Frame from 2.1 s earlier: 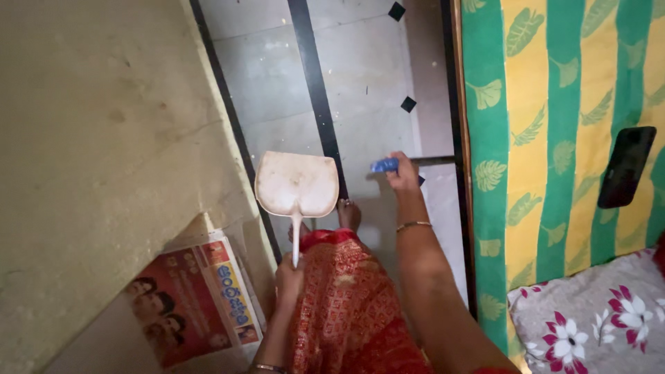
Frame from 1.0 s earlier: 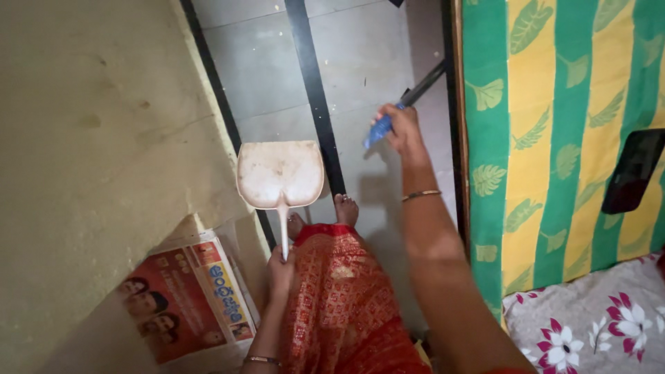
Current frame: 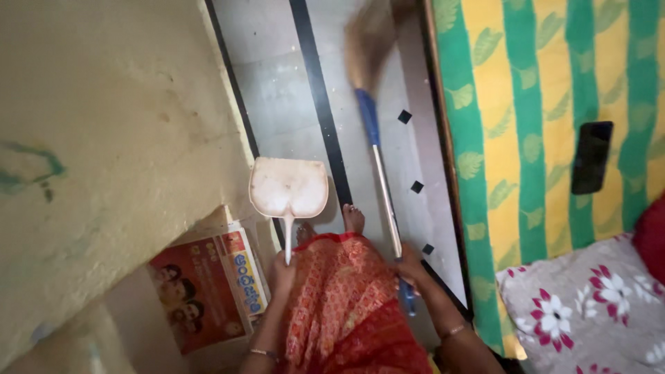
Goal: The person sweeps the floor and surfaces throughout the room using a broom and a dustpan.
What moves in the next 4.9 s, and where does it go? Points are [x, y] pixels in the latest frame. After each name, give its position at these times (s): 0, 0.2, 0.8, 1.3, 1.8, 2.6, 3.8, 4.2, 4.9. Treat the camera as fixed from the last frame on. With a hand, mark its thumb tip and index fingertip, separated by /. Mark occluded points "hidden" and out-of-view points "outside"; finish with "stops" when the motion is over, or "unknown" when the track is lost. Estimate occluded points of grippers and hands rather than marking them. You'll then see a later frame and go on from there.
cream plastic dustpan: [289, 192] [285, 190] [265, 201] [258, 208] [264, 210] [270, 220] [285, 224] [274, 204] [254, 179]
grass broom with blue and steel handle: [373, 135] [383, 143] [344, 129] [373, 213] [342, 115] [320, 116] [360, 169] [365, 150] [310, 64]
left hand: [294, 254]/[290, 256] [291, 253]/[290, 248] [276, 254]/[267, 248] [270, 251]/[265, 252] [275, 255]/[267, 257] [279, 264]/[262, 252] [309, 286]/[293, 277] [297, 274]/[281, 265] [274, 256]/[257, 242]
right hand: [391, 265]/[395, 245] [415, 302]/[415, 280] [345, 214]/[341, 215] [333, 305]/[334, 300] [381, 226]/[362, 230] [394, 248]/[369, 254] [428, 148]/[432, 152] [484, 222]/[479, 229] [416, 151]/[422, 154]

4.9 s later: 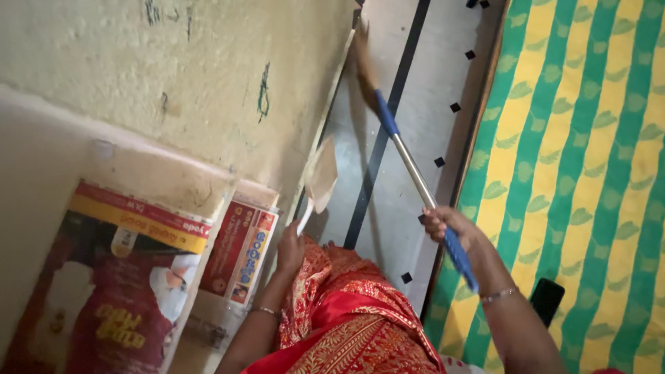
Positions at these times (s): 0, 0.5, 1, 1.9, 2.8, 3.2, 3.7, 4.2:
cream plastic dustpan: [321, 180] [322, 167] [339, 134] [350, 97] [350, 132] [347, 114] [346, 110] [338, 125]
grass broom with blue and steel handle: [395, 135] [382, 222] [420, 73] [419, 111] [438, 153] [429, 42] [436, 71] [388, 141]
left hand: [302, 233]/[297, 218] [305, 213]/[302, 203] [327, 186]/[321, 172] [341, 150]/[334, 137] [342, 173]/[333, 163] [337, 167]/[330, 156] [331, 139]/[331, 134] [327, 143]/[322, 145]
right hand: [426, 209]/[428, 211] [459, 265]/[457, 272] [447, 102]/[450, 105] [501, 128]/[499, 135] [514, 157]/[507, 168] [452, 73]/[452, 76] [420, 134]/[417, 139] [375, 148]/[372, 152]

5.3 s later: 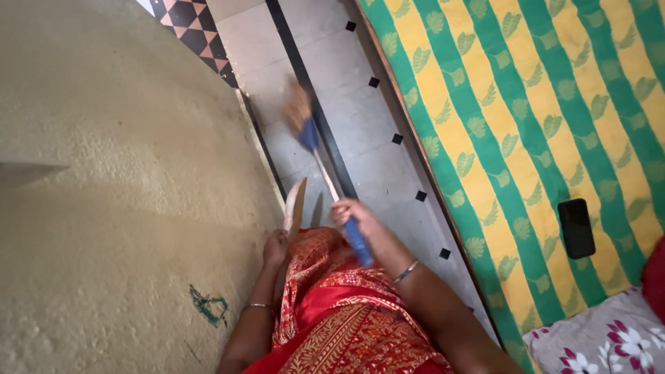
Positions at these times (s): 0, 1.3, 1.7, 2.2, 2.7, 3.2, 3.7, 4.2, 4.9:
cream plastic dustpan: [295, 207] [301, 151] [311, 142] [310, 149] [309, 148] [296, 156] [298, 146] [290, 157] [244, 110]
grass broom with blue and steel handle: [316, 154] [384, 117] [366, 64] [354, 40] outside [347, 75] [334, 36] [283, 30] [359, 126]
left hand: [286, 232]/[287, 227] [292, 176]/[293, 178] [299, 170]/[296, 170] [300, 177]/[297, 178] [298, 177]/[295, 179] [289, 182]/[287, 181] [301, 186]/[304, 189] [297, 192]/[299, 193] [277, 161]/[272, 158]
right hand: [333, 204]/[339, 207] [345, 135]/[347, 138] [339, 63]/[343, 65] [322, 27]/[325, 26] [301, 8]/[305, 14] [324, 99]/[327, 102] [359, 110]/[362, 113] [320, 81]/[322, 87] [432, 119]/[431, 128]

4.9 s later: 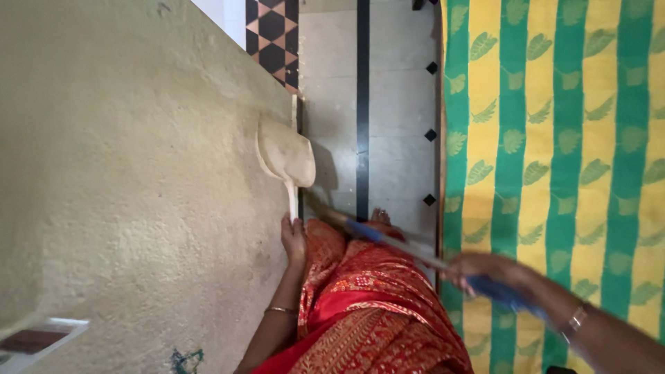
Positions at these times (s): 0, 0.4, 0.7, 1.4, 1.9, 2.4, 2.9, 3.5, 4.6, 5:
cream plastic dustpan: [286, 157] [280, 171] [286, 164] [313, 108] [297, 56] [281, 19] [265, 14] outside outside outside
grass broom with blue and steel handle: [382, 238] [366, 112] [383, 171] [413, 94] [352, 86] [428, 56] outside [424, 10] outside outside
left hand: [297, 219]/[295, 211] [291, 231]/[288, 223] [296, 222]/[295, 215] [312, 168]/[311, 161] [293, 113]/[294, 109] [278, 69]/[280, 70] [268, 55]/[270, 57] [303, 9]/[307, 14] outside outside
right hand: [452, 274]/[448, 278] [399, 175]/[402, 179] [458, 232]/[457, 238] [435, 186]/[431, 187] [365, 145]/[370, 149] [411, 119]/[412, 128] [383, 34]/[375, 41] [409, 23]/[408, 26] [365, 24]/[362, 27] outside

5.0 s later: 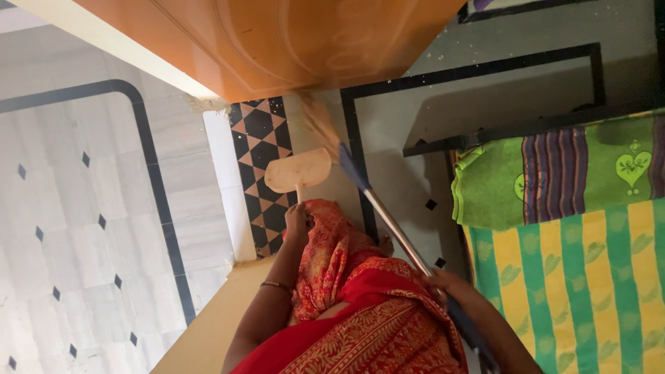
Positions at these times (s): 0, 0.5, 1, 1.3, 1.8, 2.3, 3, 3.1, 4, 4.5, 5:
cream plastic dustpan: [298, 173] [302, 158] [258, 173] [292, 173] [362, 132] [392, 114] [451, 68] [450, 60] [487, 34] [532, 12] outside
grass broom with blue and steel handle: [367, 190] [371, 194] [387, 183] [402, 143] [443, 118] [480, 92] [543, 45] [560, 40] [514, 105] [578, 97] [653, 22]
left hand: [303, 202]/[305, 206] [301, 190]/[305, 193] [284, 194]/[287, 198] [305, 199]/[308, 204] [353, 171]/[351, 172] [375, 158]/[369, 154] [420, 83]/[421, 77] [425, 72]/[423, 67] [456, 35]/[453, 35] [480, 16]/[478, 22] [484, 1]/[480, 4]
right hand: [425, 276]/[428, 278] [400, 238]/[402, 241] [385, 184]/[389, 190] [414, 151]/[419, 155] [459, 147]/[464, 157] [483, 125]/[487, 134] [509, 95]/[513, 101] [512, 81]/[515, 86] [478, 97]/[478, 101] [517, 102]/[518, 104] [592, 85]/[598, 90]

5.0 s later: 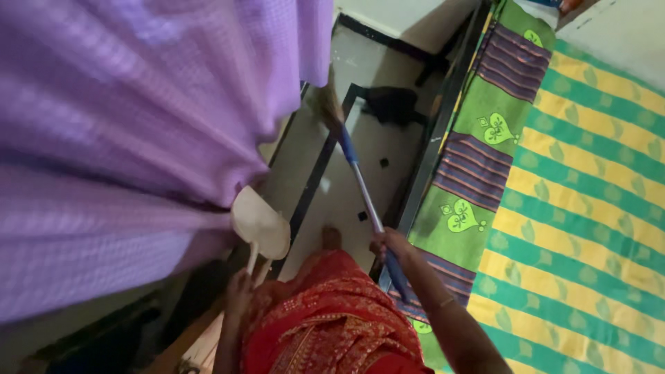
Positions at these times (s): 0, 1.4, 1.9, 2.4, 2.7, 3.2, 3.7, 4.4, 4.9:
cream plastic dustpan: [260, 225] [315, 96] [310, 102] [317, 92] [333, 77] [334, 86] [332, 90] [334, 101] [334, 94]
grass broom with blue and steel handle: [354, 165] [360, 170] [388, 150] [409, 105] [430, 72] [426, 77] [433, 82] [403, 100] [384, 127]
left hand: [251, 269]/[251, 263] [288, 123]/[291, 128] [280, 123]/[281, 131] [298, 108]/[299, 115] [315, 95]/[317, 105] [317, 104]/[318, 114] [319, 106]/[318, 114] [318, 121]/[318, 133] [315, 122]/[319, 134]
right hand: [372, 238]/[379, 239] [361, 193]/[365, 195] [361, 169]/[361, 171] [374, 111]/[374, 110] [415, 80]/[412, 78] [404, 72]/[402, 73] [406, 102]/[405, 107] [426, 161]/[425, 166] [416, 161]/[416, 165]

